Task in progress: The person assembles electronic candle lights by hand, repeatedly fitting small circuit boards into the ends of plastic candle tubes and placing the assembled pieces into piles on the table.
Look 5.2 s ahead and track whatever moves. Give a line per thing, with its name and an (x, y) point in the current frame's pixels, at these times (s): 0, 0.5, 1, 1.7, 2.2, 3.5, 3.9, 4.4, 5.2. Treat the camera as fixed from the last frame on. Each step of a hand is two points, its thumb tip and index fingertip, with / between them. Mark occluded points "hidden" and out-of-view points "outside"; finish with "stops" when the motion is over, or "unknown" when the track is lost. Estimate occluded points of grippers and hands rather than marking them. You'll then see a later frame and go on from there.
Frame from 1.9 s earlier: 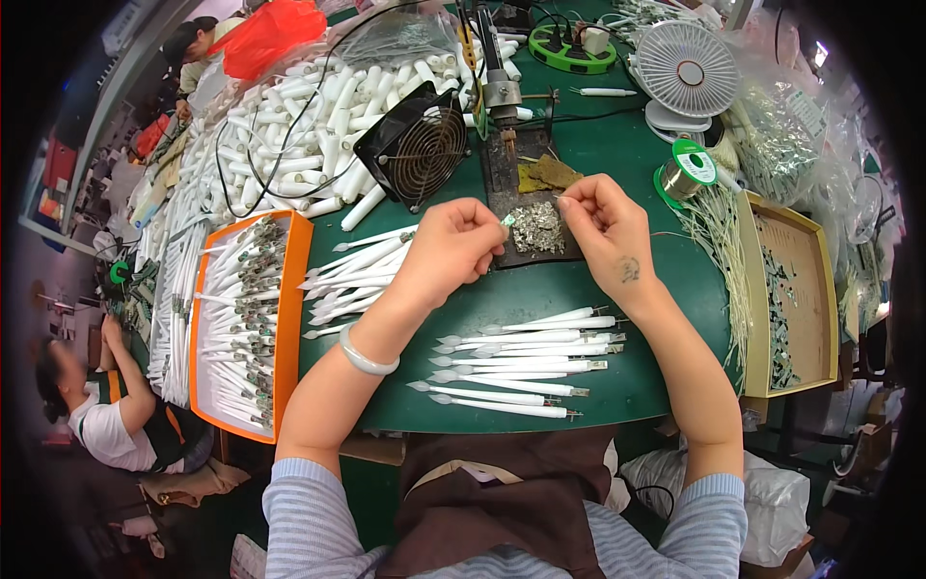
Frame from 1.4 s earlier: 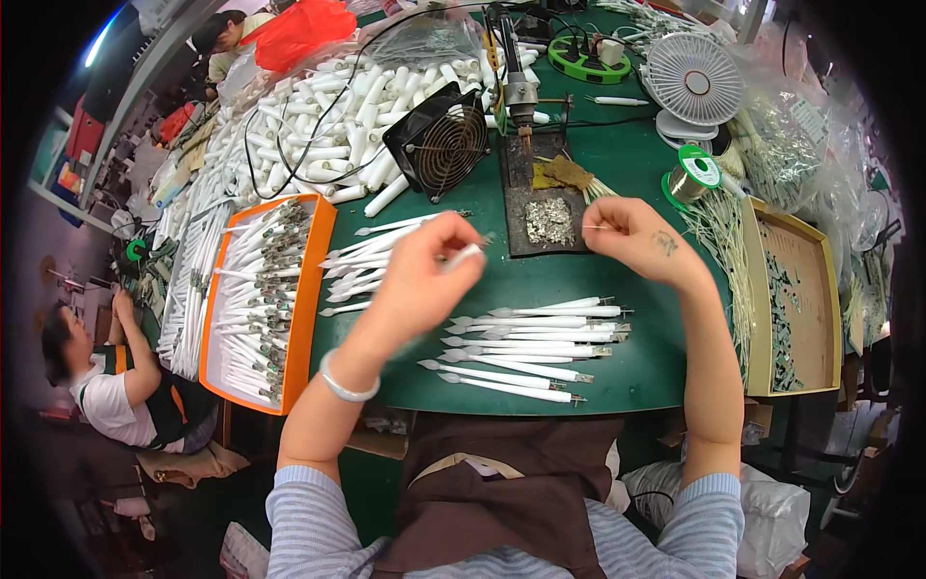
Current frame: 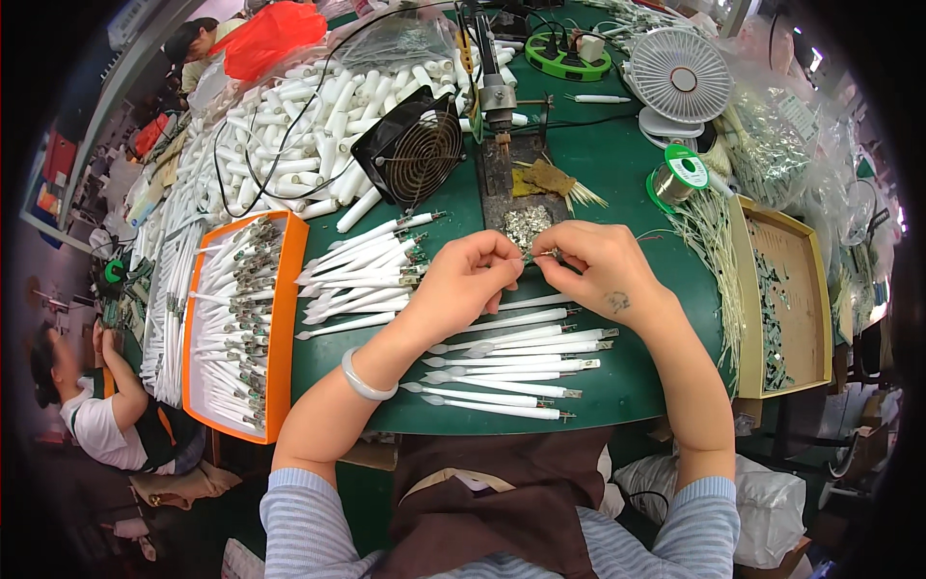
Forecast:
white candle tube with circuit board: (475, 289) (473, 289) (473, 292) (472, 288) (475, 250) stops
left hand: (521, 266)/(521, 267) (518, 261)/(521, 261) (513, 263)/(512, 267) (508, 254)/(509, 260) (505, 211)/(501, 222) (510, 219)/(504, 223) (501, 209)/(498, 216) stops
right hand: (550, 262)/(544, 248) (546, 267)/(545, 253) (540, 263)/(543, 252) (528, 247)/(535, 248) (532, 215)/(540, 217) (526, 212)/(534, 215) stops

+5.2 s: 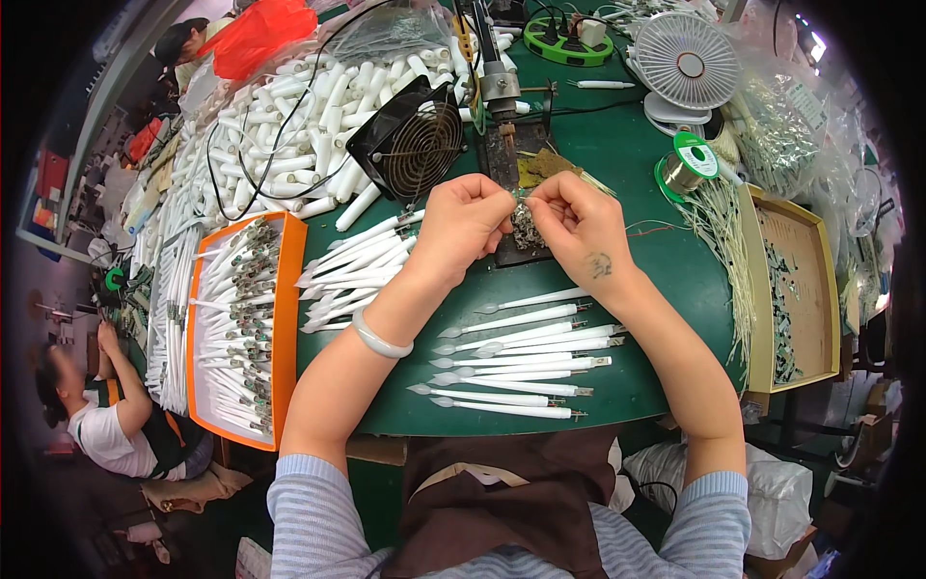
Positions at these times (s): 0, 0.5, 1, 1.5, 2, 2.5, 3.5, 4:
white candle tube with circuit board: (475, 249) (464, 242) (451, 286) (427, 303) (369, 251) hidden hidden hidden
white candle tube with circuit board: (540, 300) (540, 300) (540, 300) (540, 300) (550, 295) (489, 283) (479, 294) (479, 296)
thin solder wire: (627, 226) (636, 225) (652, 227) (659, 231) (664, 242) (656, 228) (637, 232) (635, 233)
left hand: (509, 198)/(506, 206) (491, 200)/(486, 210) (495, 264)/(494, 266) (479, 292)/(476, 286) (400, 262)/(404, 245) (534, 253)/(533, 259) (511, 245)/(516, 258) (511, 244)/(516, 258)
right hand: (534, 202)/(540, 203) (543, 199)/(551, 202) (567, 208)/(571, 209) (583, 233)/(580, 226) (626, 288)/(624, 275) (564, 253)/(559, 236) (555, 252)/(535, 227) (551, 257)/(530, 229)

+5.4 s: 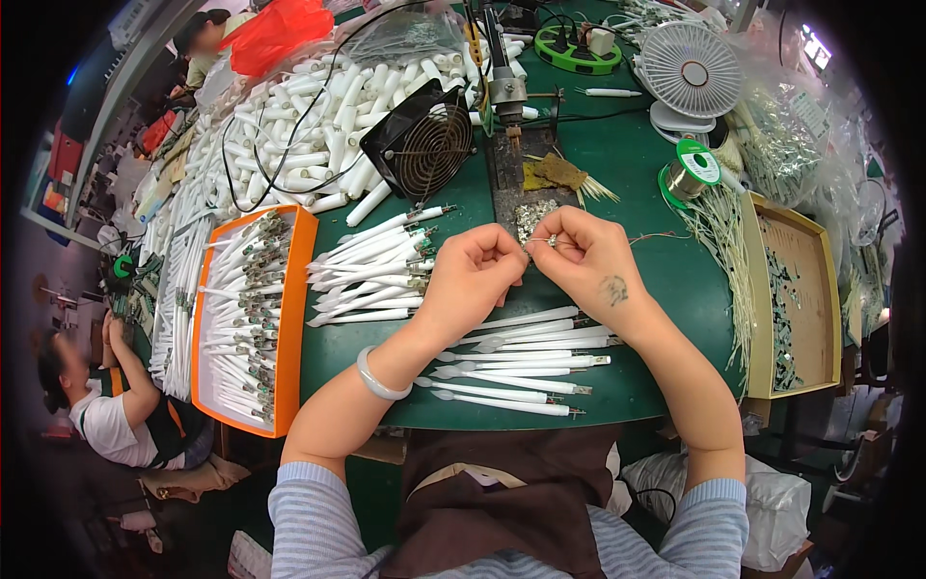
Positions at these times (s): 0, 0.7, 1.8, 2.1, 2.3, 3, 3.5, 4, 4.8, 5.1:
white candle tube with circuit board: (477, 287) (489, 237) (489, 241) (487, 244) (482, 243) (481, 241) (469, 255) (449, 292) hidden hidden
white candle tube with circuit board: (522, 318) (522, 318) (522, 318) (522, 318) (522, 318) (522, 318) (522, 318) (522, 318) (502, 293) (496, 290)
thin solder wire: (631, 239) (634, 222) (631, 223) (629, 225) (627, 224) (629, 221) (644, 226) (649, 233) (647, 241) (651, 228)
left hand: (521, 254)/(520, 265) (518, 206)/(513, 214) (518, 210)/(513, 220) (522, 212)/(519, 220) (516, 207)/(515, 215) (515, 200)/(516, 210) (500, 212)/(504, 221) (494, 263)/(492, 267) (499, 265)/(501, 246) (538, 252)/(542, 253)
right hand: (537, 248)/(544, 246) (542, 207)/(552, 208) (537, 212)/(542, 205) (537, 209)/(543, 211) (540, 206)/(546, 207) (538, 203)/(543, 204) (557, 198)/(563, 201) (577, 252)/(581, 246) (577, 276)/(579, 270) (568, 249)/(570, 236)

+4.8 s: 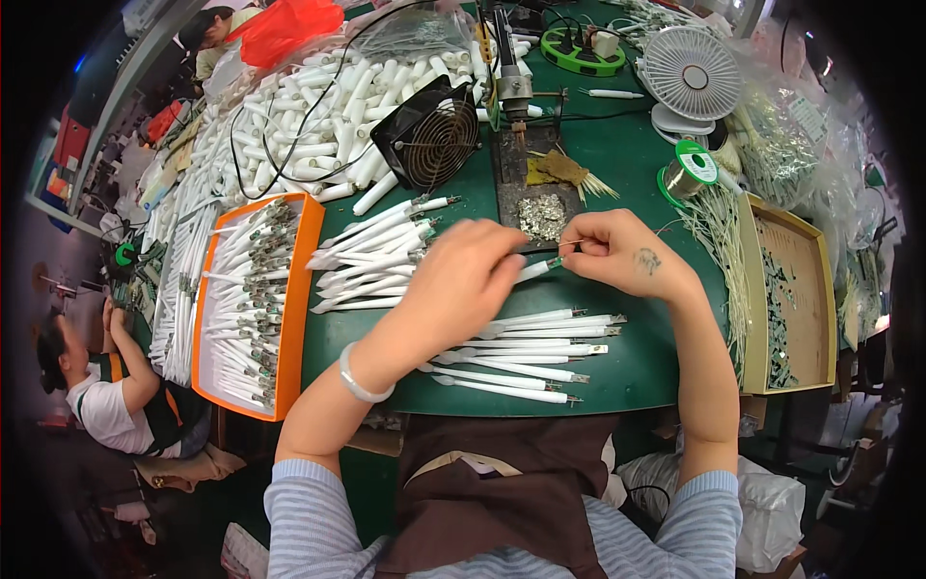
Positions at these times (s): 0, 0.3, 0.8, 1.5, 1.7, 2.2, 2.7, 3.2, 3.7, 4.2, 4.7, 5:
white candle tube with circuit board: (503, 281) (497, 278) (494, 270) (492, 271) (488, 267) (490, 236) (492, 227) (493, 235) (491, 237) (491, 230) (489, 233) (472, 241)
thin solder wire: (645, 234) (649, 221) (641, 219) (638, 222) (634, 222) (633, 215) (634, 211) (631, 219) (627, 219) (628, 214) (628, 212) (636, 215)
left hand: (501, 253)/(504, 235) (539, 242)/(543, 244) (536, 237)/(537, 237) (532, 237)/(534, 241) (524, 232)/(527, 237) (519, 199)/(517, 204) (520, 190)/(518, 196) (521, 203)/(517, 208) (520, 202)/(516, 206) (518, 194)/(516, 199) (516, 193)/(512, 198) (501, 194)/(502, 201)
right hand: (576, 266)/(579, 261) (569, 240)/(571, 227) (561, 236)/(557, 226) (556, 244)/(557, 233) (558, 234)/(561, 226) (545, 204)/(549, 203) (544, 196)/(550, 195) (546, 201)/(550, 196) (537, 201)/(541, 200) (541, 196)/(545, 196) (540, 195)/(544, 196) (549, 191)/(554, 193)

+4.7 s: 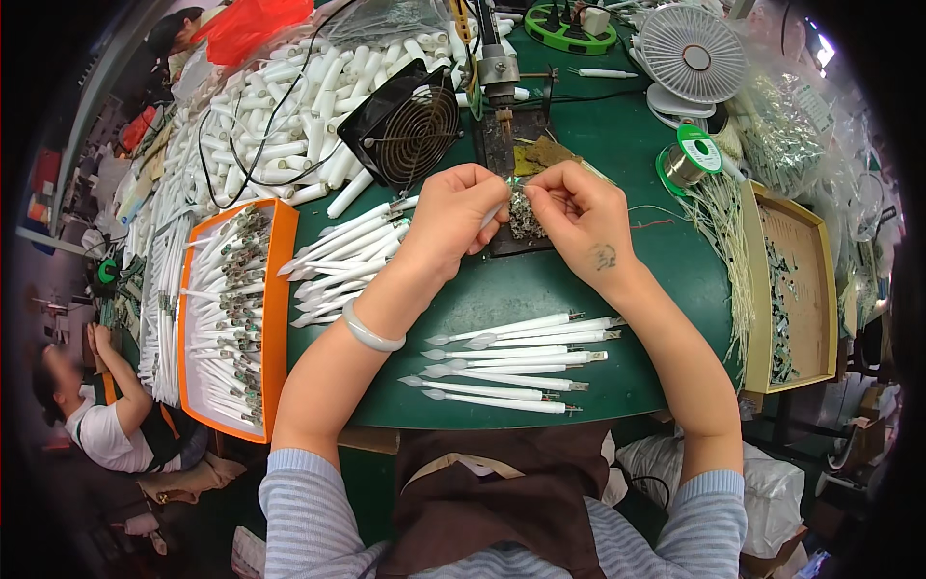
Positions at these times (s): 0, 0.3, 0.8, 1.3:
white candle tube with circuit board: (476, 234) (458, 243) (449, 268) (341, 263)
thin solder wire: (629, 208) (638, 211) (643, 221) (643, 244)
left hand: (505, 189)/(500, 194) (488, 190)/(489, 198) (495, 233)/(492, 236) (380, 248)/(378, 232)
right hand: (531, 191)/(536, 191) (541, 187)/(546, 188) (551, 210)/(559, 211) (588, 310)/(592, 303)

